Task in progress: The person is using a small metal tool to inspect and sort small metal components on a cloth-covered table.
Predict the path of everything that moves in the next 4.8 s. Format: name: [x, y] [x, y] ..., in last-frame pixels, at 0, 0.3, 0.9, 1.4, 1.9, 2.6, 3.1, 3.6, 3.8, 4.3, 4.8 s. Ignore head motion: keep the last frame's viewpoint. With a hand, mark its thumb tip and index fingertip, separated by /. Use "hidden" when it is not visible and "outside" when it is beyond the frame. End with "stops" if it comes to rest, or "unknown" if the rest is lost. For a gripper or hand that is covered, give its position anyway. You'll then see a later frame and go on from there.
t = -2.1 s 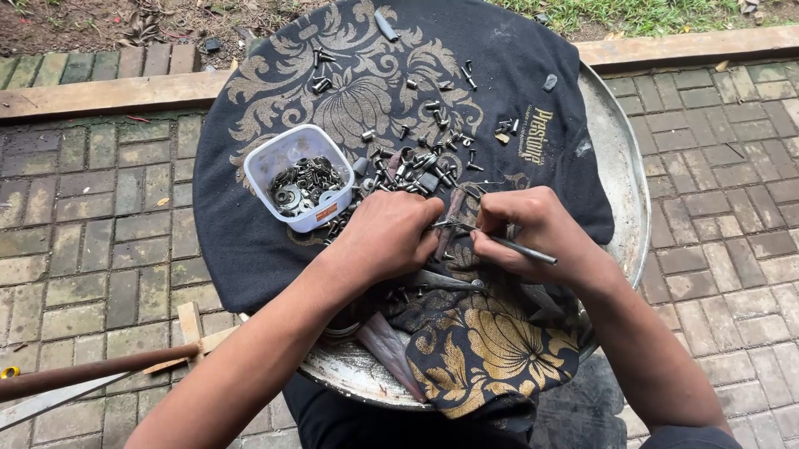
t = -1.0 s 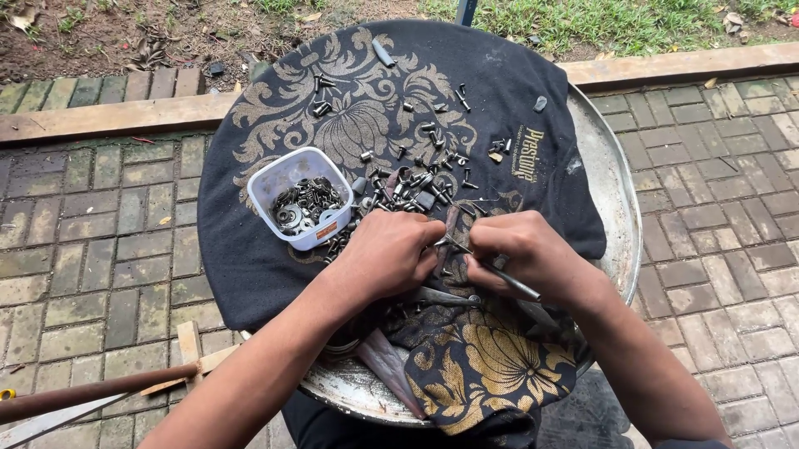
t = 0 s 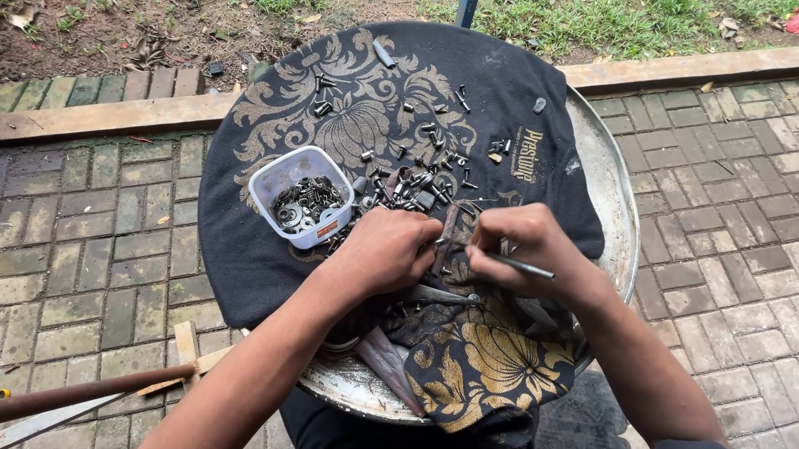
thin metal file: [499, 259] [506, 251] [500, 264] [496, 265] [494, 261] [496, 262] [496, 262] [498, 254] [502, 255] [505, 251] [511, 246]
left hand: [428, 248]/[425, 244] [428, 244]/[423, 244] [433, 246]/[421, 245] [435, 245]/[418, 246] [436, 244]/[420, 245] [433, 245]/[420, 245] [434, 247]/[421, 244] [430, 245]/[423, 241] [430, 244]/[422, 239] [426, 239]/[418, 230] [419, 227]/[414, 224]
right hand: [466, 251]/[499, 259] [476, 238]/[502, 251] [468, 253]/[498, 263] [465, 259]/[494, 266] [461, 252]/[492, 259] [463, 254]/[498, 262] [463, 256]/[495, 263] [465, 246]/[498, 257] [468, 247]/[501, 258] [471, 240]/[496, 256] [478, 235]/[494, 249]

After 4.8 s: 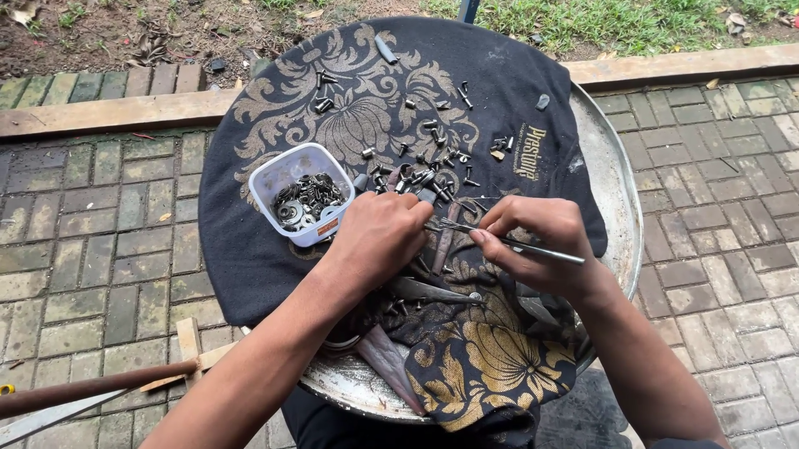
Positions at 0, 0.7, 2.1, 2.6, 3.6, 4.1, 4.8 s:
thin metal file: [512, 243] [492, 232] hidden hidden hidden [502, 307] [502, 307]
small metal screw: [432, 227] [438, 231] [552, 208] [549, 214] [552, 219] [550, 224] [547, 231]
black cloth with gold floral print: [402, 201] [402, 201] [393, 200] [392, 203] [397, 212] stops
left hand: [420, 223]/[414, 220] [429, 232]/[414, 232] [541, 219]/[523, 216] [532, 221]/[524, 220] [534, 224]/[529, 222] [524, 227]/[529, 223] [533, 230]/[523, 231]
right hand: [478, 232]/[495, 246] [472, 230]/[470, 231] [586, 213]/[580, 202] [555, 226]/[547, 216] [559, 222]/[549, 222] [556, 232]/[545, 229] [556, 241]/[548, 235]

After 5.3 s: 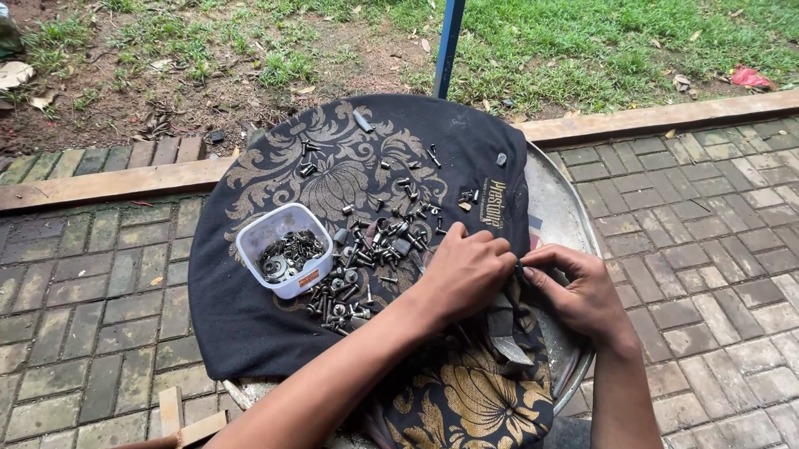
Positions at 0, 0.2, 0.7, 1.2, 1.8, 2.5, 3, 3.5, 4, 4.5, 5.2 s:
thin metal file: [459, 329] [459, 329] [459, 329] [459, 329] [459, 329] [459, 329] [427, 287] [424, 266] [414, 293] [424, 299] [418, 295]
left hand: [506, 265]/[498, 266] [510, 259]/[503, 263] [511, 260]/[505, 263] [509, 262]/[501, 261] [508, 251]/[507, 256] [400, 276]/[396, 269] [398, 286]/[392, 278] stops
right hand: [524, 273]/[517, 269] [523, 274]/[516, 270] [526, 278]/[518, 273] [527, 272]/[523, 265] [526, 267]/[521, 261] [455, 296]/[457, 283] [452, 277]/[434, 276] [438, 280]/[437, 281] [427, 296]/[449, 300] [429, 301]/[455, 306] [428, 296]/[450, 301]

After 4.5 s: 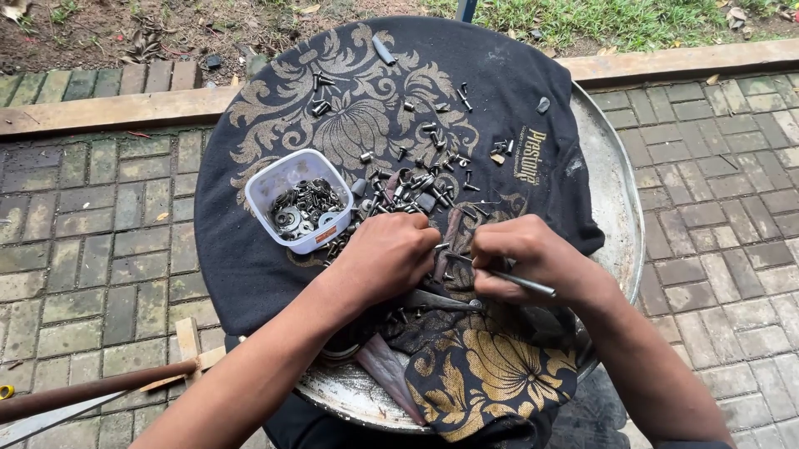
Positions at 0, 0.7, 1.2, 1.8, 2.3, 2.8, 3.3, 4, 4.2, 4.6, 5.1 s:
right hand: [467, 268]/[497, 274] [466, 263]/[491, 269] [467, 260]/[494, 266] [465, 263]/[491, 267] [465, 257]/[488, 262] [466, 253]/[489, 260] [467, 253]/[487, 258] [470, 256]/[491, 261] [471, 256]/[491, 261] [473, 252]/[490, 259] [468, 258]/[491, 263]

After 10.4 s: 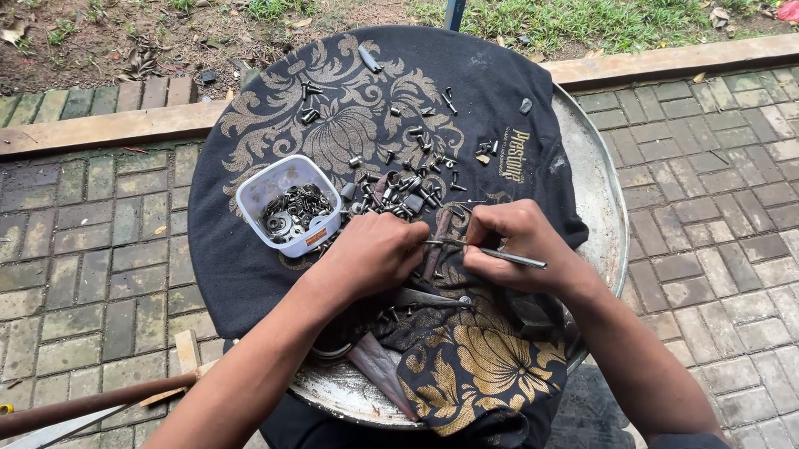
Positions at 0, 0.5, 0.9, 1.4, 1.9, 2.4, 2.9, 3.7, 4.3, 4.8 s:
right hand: [462, 248]/[481, 253] [459, 248]/[480, 253] [455, 250]/[477, 254] [458, 251]/[482, 257] [453, 261]/[478, 267] [455, 256]/[480, 262] [458, 252]/[476, 257] [457, 257]/[477, 260] stops

